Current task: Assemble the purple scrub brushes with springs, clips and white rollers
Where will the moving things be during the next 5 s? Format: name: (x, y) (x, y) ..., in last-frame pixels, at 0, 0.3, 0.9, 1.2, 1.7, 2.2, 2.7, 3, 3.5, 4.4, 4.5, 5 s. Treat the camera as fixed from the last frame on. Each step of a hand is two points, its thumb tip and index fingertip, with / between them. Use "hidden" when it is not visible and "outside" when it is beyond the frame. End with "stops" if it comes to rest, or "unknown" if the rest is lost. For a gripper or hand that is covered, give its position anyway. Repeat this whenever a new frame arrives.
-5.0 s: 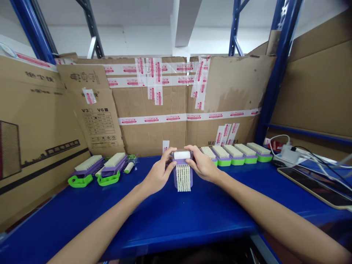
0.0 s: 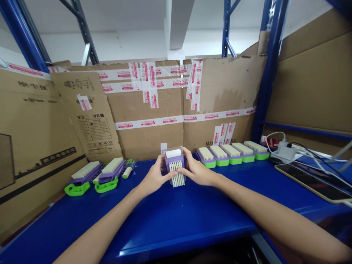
purple scrub brush with green base and white roller: (176, 168) (176, 167) (175, 164) (175, 164) (175, 162) (175, 160) (175, 160) (176, 160) (177, 164) (178, 169) stops
left hand: (177, 171)/(172, 158) (178, 173)/(173, 158) (178, 181)/(174, 161) (178, 182)/(172, 155) (177, 174)/(176, 158) (176, 171)/(179, 163) (176, 171)/(175, 162) (175, 170)/(173, 159) (175, 168)/(176, 166) (176, 180)/(171, 160) (176, 180)/(172, 161) (176, 181)/(174, 164)
right hand: (177, 170)/(180, 146) (177, 171)/(180, 148) (179, 180)/(180, 150) (180, 184)/(178, 154) (179, 175)/(179, 154) (179, 170)/(180, 156) (180, 170)/(178, 159) (180, 169)/(179, 161) (181, 166)/(182, 170) (179, 173)/(180, 159) (180, 172)/(180, 159) (179, 172)/(177, 164)

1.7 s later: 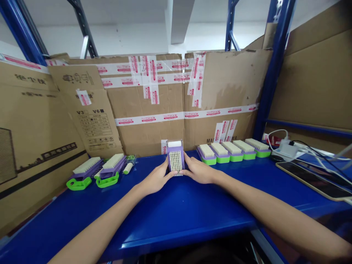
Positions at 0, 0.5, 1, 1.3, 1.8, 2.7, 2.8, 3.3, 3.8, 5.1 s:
purple scrub brush with green base and white roller: (175, 158) (175, 157) (175, 157) (176, 157) (177, 161) (178, 165) (178, 166) (179, 166) (180, 167) (188, 159)
left hand: (177, 171)/(177, 155) (177, 168)/(179, 160) (176, 167)/(175, 159) (175, 167)/(173, 156) (175, 165)/(176, 162) (176, 177)/(171, 157) (176, 177)/(173, 158) (177, 178)/(174, 161) (178, 178)/(175, 161) (178, 180)/(180, 174)
right hand: (179, 172)/(179, 151) (180, 167)/(180, 153) (181, 166)/(179, 156) (180, 166)/(179, 157) (181, 163)/(182, 167) (180, 169)/(181, 155) (180, 169)/(181, 156) (179, 168)/(177, 161) (178, 169)/(174, 164) (194, 161)/(184, 157)

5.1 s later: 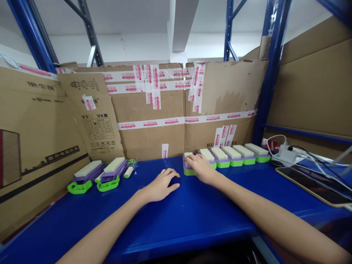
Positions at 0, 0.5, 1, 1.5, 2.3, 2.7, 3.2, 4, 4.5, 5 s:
right hand: (195, 165)/(185, 161) (198, 164)/(188, 159) (201, 163)/(190, 157) (202, 162)/(191, 158) (192, 165)/(192, 159) (194, 164)/(193, 159) (195, 164)/(194, 158) (192, 162)/(191, 157) (193, 162)/(193, 159) (196, 160)/(194, 159)

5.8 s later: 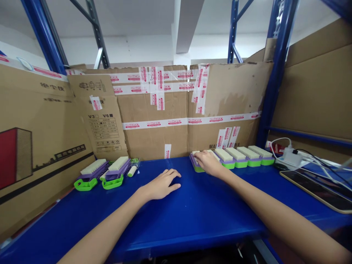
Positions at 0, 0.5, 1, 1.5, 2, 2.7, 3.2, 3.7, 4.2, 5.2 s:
left hand: (181, 185)/(182, 178) (181, 184)/(182, 178) (181, 184)/(182, 179) (168, 175)/(169, 171) (147, 166)/(143, 161) (145, 170)/(141, 165) (140, 166)/(138, 160) (133, 162)/(124, 159) (133, 161)/(121, 160) (128, 163)/(116, 161)
right hand: (197, 158)/(194, 158) (197, 159)/(196, 158) (197, 159)/(196, 158) (197, 158)/(197, 159) (197, 159)/(197, 159) (195, 161)/(194, 160) (194, 164)/(194, 163) stops

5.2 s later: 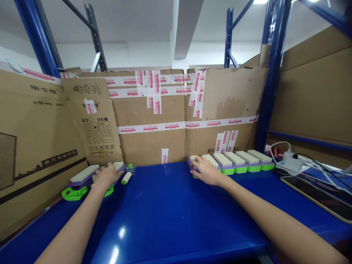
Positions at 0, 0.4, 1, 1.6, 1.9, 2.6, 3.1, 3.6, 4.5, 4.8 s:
purple brush head with slotted plate: (112, 172) (113, 172) (118, 171) (128, 173) (134, 175) (149, 182) (159, 187) (160, 185) (165, 174) (168, 175)
white roller with green end: (126, 178) (126, 178) (126, 178) (146, 176) (159, 174) (180, 171) (187, 171) hidden hidden hidden
metal coil spring: hidden hidden hidden (140, 176) (150, 176) (172, 179) (185, 185) (180, 177) (182, 178) hidden
clear plastic cover: hidden hidden hidden hidden (152, 168) (163, 169) (163, 168) hidden hidden hidden
small green clip: (130, 167) (130, 167) (130, 167) (142, 166) hidden hidden hidden (174, 173) (176, 175) (176, 175)
left hand: (122, 169)/(110, 167) (122, 169)/(112, 166) (126, 168)/(115, 165) (134, 169)/(127, 163) (138, 172)/(134, 161) (151, 184)/(154, 166) (163, 192)/(166, 169) (164, 189)/(167, 168) (170, 175)/(167, 157) (173, 177)/(166, 158)
right hand: (191, 171)/(191, 168) (191, 171)/(191, 169) (191, 171)/(191, 169) (191, 172)/(191, 168) (191, 172)/(190, 168) (191, 172)/(190, 168) (186, 176)/(185, 169) (184, 180)/(185, 179) (183, 182)/(186, 177) (183, 176)/(183, 174)

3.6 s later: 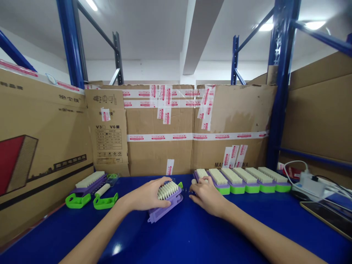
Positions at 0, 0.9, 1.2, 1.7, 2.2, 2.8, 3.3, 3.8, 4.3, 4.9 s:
purple brush head with slotted plate: (166, 199) (173, 188) (176, 189) (180, 191) (180, 192) (182, 192) (183, 191) (183, 189) (181, 175) (179, 177)
metal coil spring: (186, 192) (188, 193) hidden hidden hidden hidden hidden hidden (194, 199) (194, 199)
left hand: (169, 205)/(173, 180) (176, 188)/(174, 169) (180, 192)/(174, 170) (184, 202)/(177, 168) (185, 203)/(177, 169) (179, 186)/(178, 175) (187, 210)/(178, 171) (186, 207)/(184, 180) (177, 179)/(172, 168) (174, 172)/(174, 174)
right hand: (191, 195)/(191, 195) (189, 198)/(192, 193) (190, 191)/(189, 188) (193, 182)/(186, 171) (189, 187)/(184, 184) (192, 183)/(188, 178) (189, 188)/(188, 174) (193, 184)/(192, 170) (193, 181)/(196, 165) (194, 180)/(192, 178)

